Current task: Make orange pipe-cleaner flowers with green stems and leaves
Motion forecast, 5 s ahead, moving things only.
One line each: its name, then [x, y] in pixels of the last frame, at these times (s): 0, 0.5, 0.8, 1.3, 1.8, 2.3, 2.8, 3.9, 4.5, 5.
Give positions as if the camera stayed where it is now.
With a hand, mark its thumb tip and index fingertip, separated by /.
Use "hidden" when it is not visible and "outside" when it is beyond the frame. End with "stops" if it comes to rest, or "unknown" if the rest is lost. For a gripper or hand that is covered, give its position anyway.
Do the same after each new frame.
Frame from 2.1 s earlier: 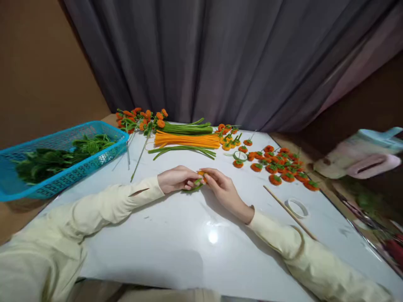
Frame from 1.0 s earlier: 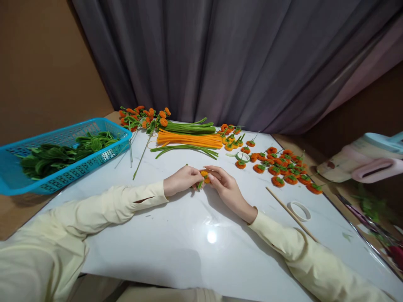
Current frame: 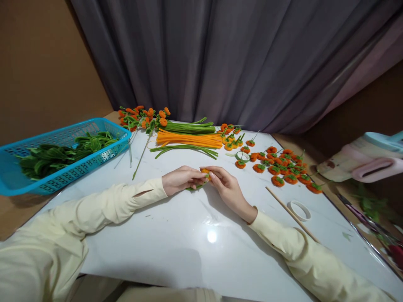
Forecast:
orange pipe-cleaner flower with green stem: [205, 175] [207, 173] [205, 175] [206, 176] [206, 177] [208, 175] [205, 176] [204, 177] [203, 181] [202, 188]
left hand: [210, 176]/[207, 181] [209, 166]/[207, 172] [205, 170]/[209, 175] [209, 173]/[207, 171] [208, 176]/[205, 175] [208, 172]/[202, 173] [206, 170]/[200, 170] [207, 172]/[205, 173] [209, 174]/[205, 175] [210, 182]/[205, 183]
right hand: [211, 174]/[205, 170] [213, 171]/[212, 162] [210, 174]/[209, 169] [208, 174]/[207, 175] [209, 177]/[209, 178] [213, 173]/[212, 172] [211, 181]/[206, 180] [214, 179]/[209, 179] [220, 180]/[208, 176] [222, 180]/[210, 183]

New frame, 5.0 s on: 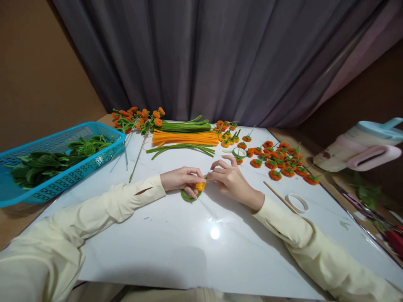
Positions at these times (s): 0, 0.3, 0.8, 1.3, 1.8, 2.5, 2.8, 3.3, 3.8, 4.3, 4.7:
orange pipe-cleaner flower with green stem: [200, 186] [199, 185] [201, 182] [201, 185] [204, 197] [203, 199] [202, 199] [204, 194] [205, 183] [207, 174] [203, 175]
left hand: [207, 180]/[203, 181] [206, 179]/[203, 183] [211, 185]/[205, 189] [206, 184]/[205, 186] [206, 199]/[207, 187] [208, 202]/[207, 191] [207, 200]/[208, 191] [206, 196]/[208, 188] [202, 188]/[207, 182] [204, 177]/[206, 175] [212, 179]/[208, 184]
right hand: [219, 177]/[208, 181] [216, 177]/[204, 179] [216, 179]/[208, 184] [222, 186]/[209, 189] [214, 195]/[212, 203] [212, 198]/[209, 206] [210, 200]/[209, 207] [210, 194]/[212, 200] [214, 183]/[211, 192] [216, 183]/[210, 181] [211, 194]/[204, 188]

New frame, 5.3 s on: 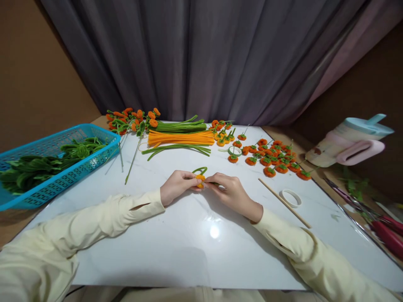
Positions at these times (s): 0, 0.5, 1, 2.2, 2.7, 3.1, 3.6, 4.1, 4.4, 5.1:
left hand: [206, 181]/[205, 182] [207, 183]/[205, 182] [206, 181]/[203, 179] [206, 183]/[209, 180] [202, 185]/[206, 178] [203, 187]/[206, 180] [202, 181]/[204, 175] [201, 182]/[202, 176] stops
right hand: [208, 184]/[204, 184] [208, 184]/[204, 183] [209, 183]/[206, 181] [209, 184]/[207, 185] [209, 186]/[211, 188] [207, 189]/[211, 193] [207, 184]/[209, 187] stops

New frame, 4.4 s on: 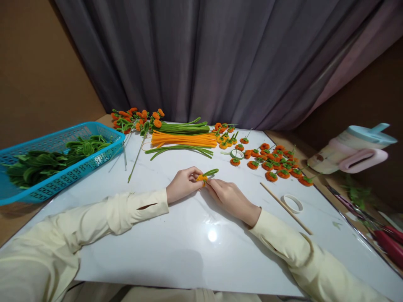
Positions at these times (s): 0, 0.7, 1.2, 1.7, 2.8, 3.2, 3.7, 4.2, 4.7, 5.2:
right hand: [209, 188]/[209, 190] [207, 187]/[209, 189] [205, 190]/[208, 192] [207, 189]/[212, 195] [208, 191]/[210, 194] [210, 187]/[213, 192] [213, 186]/[211, 185] [214, 184]/[209, 175] [213, 186]/[208, 180] [210, 182]/[211, 182]

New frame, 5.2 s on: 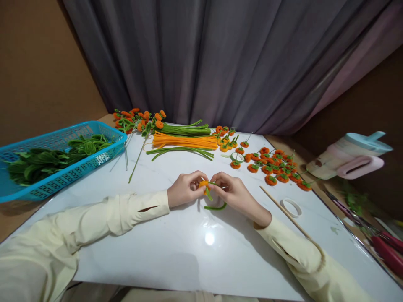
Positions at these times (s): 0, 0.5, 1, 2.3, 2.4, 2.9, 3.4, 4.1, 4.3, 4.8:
left hand: [204, 189]/[208, 183] [204, 189]/[210, 184] [203, 188]/[209, 185] [208, 178]/[205, 185] [210, 179]/[208, 185] [208, 181]/[210, 181] [208, 183]/[209, 183] [211, 183]/[210, 184] stops
right hand: [211, 185]/[212, 184] [211, 188]/[209, 191] [213, 198]/[210, 198] [217, 189]/[211, 187] [219, 190]/[212, 186] [217, 186]/[215, 184] [218, 187]/[210, 189] [215, 185]/[211, 190] stops

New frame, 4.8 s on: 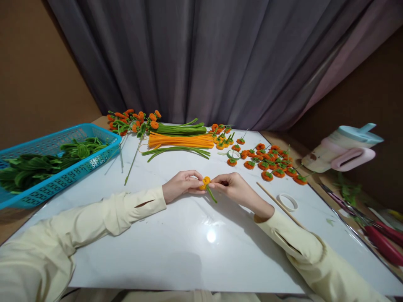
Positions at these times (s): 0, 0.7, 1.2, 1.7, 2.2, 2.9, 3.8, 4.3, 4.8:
orange pipe-cleaner flower with green stem: [206, 183] [203, 183] [203, 184] [204, 182] [204, 184] [202, 180] [203, 185] [202, 188] [201, 191]
left hand: [207, 183]/[203, 182] [205, 177]/[206, 181] [205, 178]/[202, 181] [206, 178]/[200, 180] [206, 178]/[200, 181] [203, 173]/[207, 173] [208, 179]/[209, 188] [208, 182]/[208, 193] [207, 184]/[206, 196]
right hand: [210, 184]/[210, 191] [221, 184]/[207, 182] [210, 189]/[206, 187] [211, 181]/[207, 184] [205, 180]/[208, 183] [217, 183]/[206, 183] [210, 189]/[211, 192] [212, 188]/[206, 192] [206, 194]/[206, 195]

